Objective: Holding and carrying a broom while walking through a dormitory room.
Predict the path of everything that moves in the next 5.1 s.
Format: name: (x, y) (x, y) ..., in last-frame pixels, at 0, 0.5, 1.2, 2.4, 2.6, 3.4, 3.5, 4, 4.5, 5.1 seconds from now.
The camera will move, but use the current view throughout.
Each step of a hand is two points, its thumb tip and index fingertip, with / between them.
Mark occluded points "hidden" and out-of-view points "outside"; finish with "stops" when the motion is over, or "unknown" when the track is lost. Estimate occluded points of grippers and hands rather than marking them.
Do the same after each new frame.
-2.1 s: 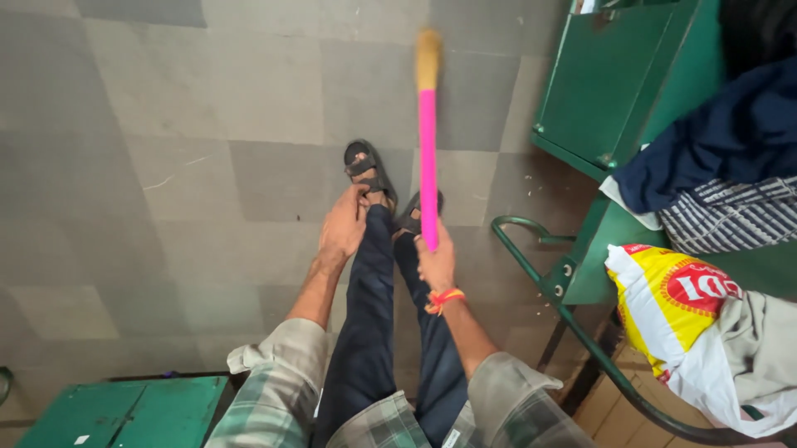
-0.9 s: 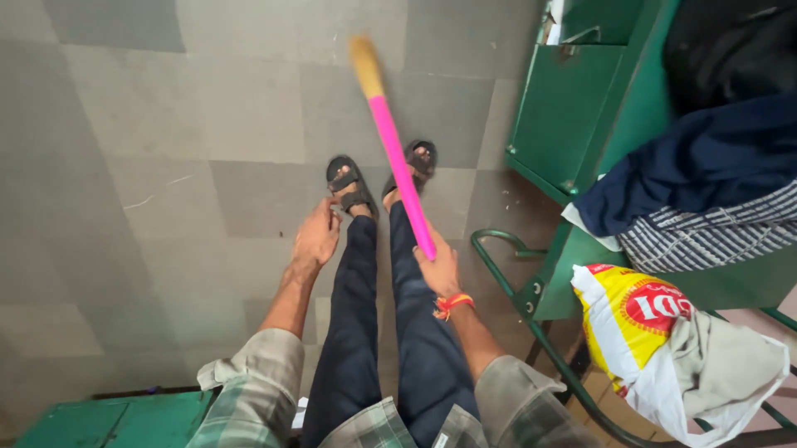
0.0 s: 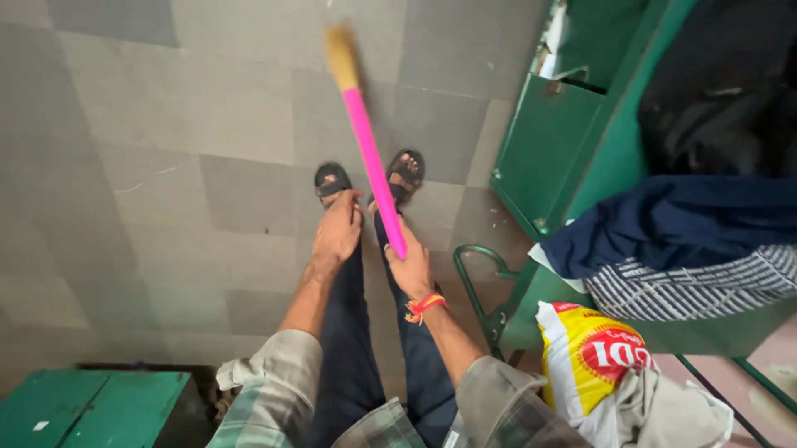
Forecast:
grass broom with pink handle: (366, 141) (477, 113) (384, 118) (423, 116) (425, 130) (395, 144) (395, 152) (317, 149) (386, 179) (341, 166)
left hand: (356, 209)/(357, 195) (360, 203)/(361, 192) (340, 199)/(337, 188) (354, 204)/(356, 196) (355, 206)/(356, 196) (406, 218)/(412, 236) (407, 228)/(402, 239) (343, 224)/(342, 237) (382, 242)/(370, 248) (365, 250)/(356, 254)
right hand: (389, 246)/(399, 213) (441, 210)/(461, 187) (401, 220)/(407, 190) (422, 219)/(436, 187) (419, 234)/(434, 204) (385, 250)/(399, 222) (380, 245)/(396, 224) (334, 248)/(344, 219) (366, 256)/(379, 239) (366, 276)/(369, 253)

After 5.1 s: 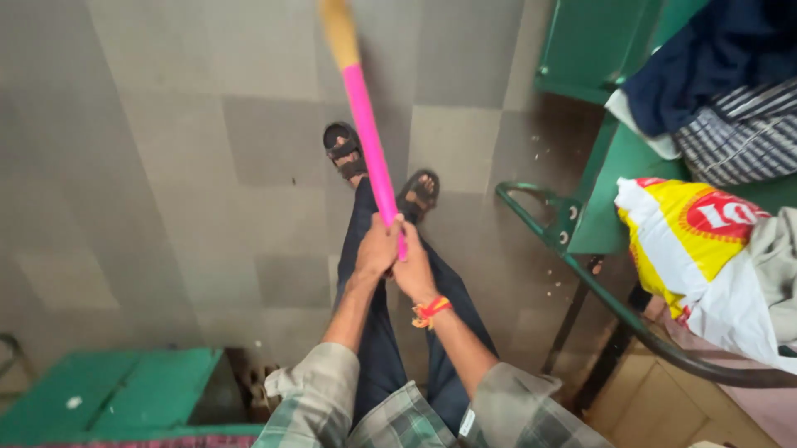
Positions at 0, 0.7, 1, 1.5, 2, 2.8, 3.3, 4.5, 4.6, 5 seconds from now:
grass broom with pink handle: (366, 124) (360, 180) (399, 143) (381, 165) (442, 113) (454, 102) (385, 117) (502, 75) (500, 70) (388, 95)
left hand: (393, 217)/(383, 223) (315, 223)/(316, 215) (332, 205)/(335, 197) (350, 233)/(352, 226) (344, 209)/(345, 201) (355, 176)/(354, 167) (365, 175)/(364, 163) (371, 166)/(368, 163) (373, 165)/(371, 161) (382, 166)/(382, 158)
right hand: (395, 244)/(397, 219) (389, 273)/(393, 239) (402, 246)/(412, 211) (391, 264)/(401, 226) (424, 213)/(437, 188) (444, 219)/(460, 182) (399, 225)/(412, 185) (474, 179)/(493, 147) (472, 172)/(493, 139) (426, 205)/(431, 164)

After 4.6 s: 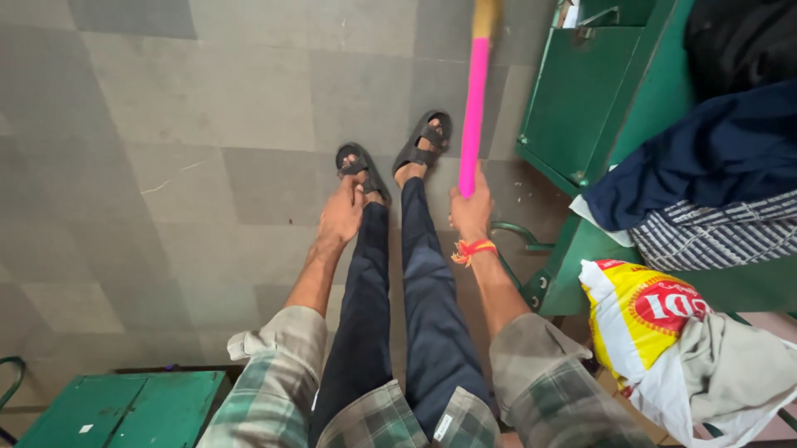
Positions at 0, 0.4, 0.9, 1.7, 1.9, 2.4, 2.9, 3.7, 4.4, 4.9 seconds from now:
grass broom with pink handle: (476, 95) (369, 123) (464, 112) (499, 94) (440, 100) (475, 105) (403, 108) (403, 123) (436, 98) (446, 87)
left hand: (358, 187)/(357, 183) (366, 189)/(367, 180) (370, 180)/(371, 175) (366, 178)/(368, 170) (383, 173)/(384, 165) (398, 154)/(399, 140) (366, 152)/(365, 139) (339, 136)/(341, 126) (343, 136)/(344, 126) (344, 132)/(343, 120)
right hand: (454, 191)/(473, 159) (409, 224)/(413, 186) (454, 215)/(473, 182) (468, 202)/(493, 169) (434, 211)/(454, 176) (456, 212)/(475, 182) (404, 216)/(422, 178) (395, 224)/(413, 191) (423, 196)/(438, 165) (430, 205)/(447, 169)

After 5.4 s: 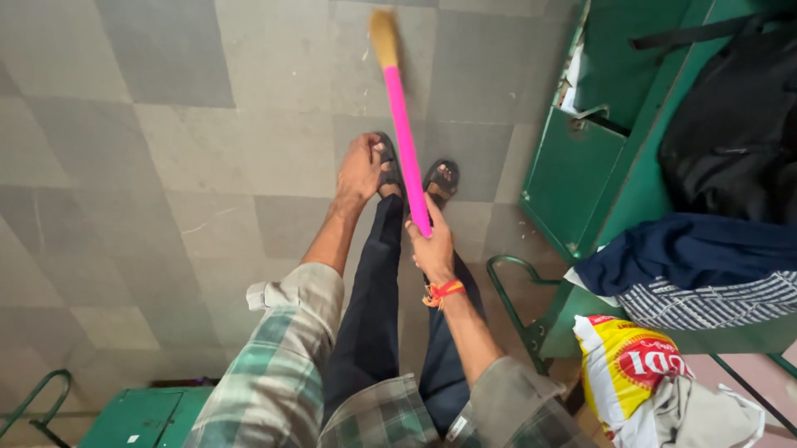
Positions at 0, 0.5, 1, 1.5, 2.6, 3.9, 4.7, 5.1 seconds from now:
grass broom with pink handle: (402, 124) (492, 117) (398, 111) (452, 85) (418, 108) (420, 114) (418, 126) (390, 111)
left hand: (376, 145)/(375, 137) (380, 144)/(378, 134) (368, 126)/(375, 93) (389, 115)/(402, 78) (400, 112)/(396, 85) (378, 159)/(369, 139) (352, 170)/(344, 153) (347, 177)/(341, 159)
right hand: (410, 223)/(424, 193) (472, 191)/(479, 181) (404, 221)/(414, 196) (437, 180)/(442, 152) (437, 211)/(449, 180) (438, 218)/(447, 185) (413, 219)/(430, 191) (393, 218)/(411, 188)

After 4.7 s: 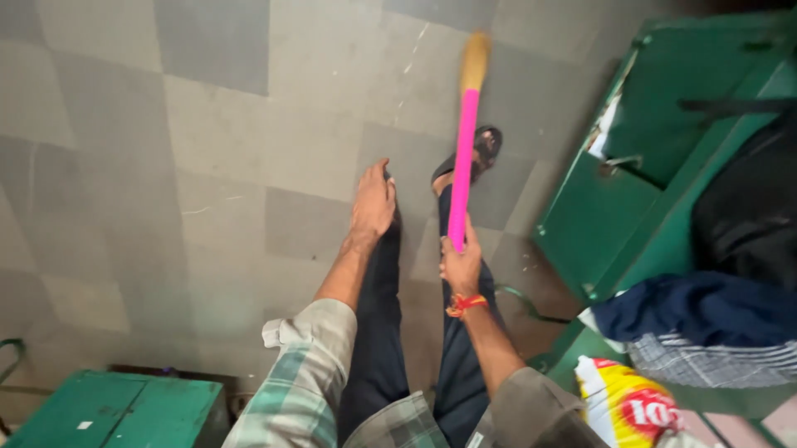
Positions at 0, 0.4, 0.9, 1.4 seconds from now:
grass broom with pink handle: (464, 143) (442, 125) (424, 167) (492, 166)
left hand: (390, 179)/(383, 159) (384, 186)/(378, 165) (391, 185)/(385, 167) (403, 198)/(401, 178)
right hand: (444, 240)/(464, 212) (428, 237)/(449, 207) (413, 267)/(432, 233) (462, 258)/(485, 232)

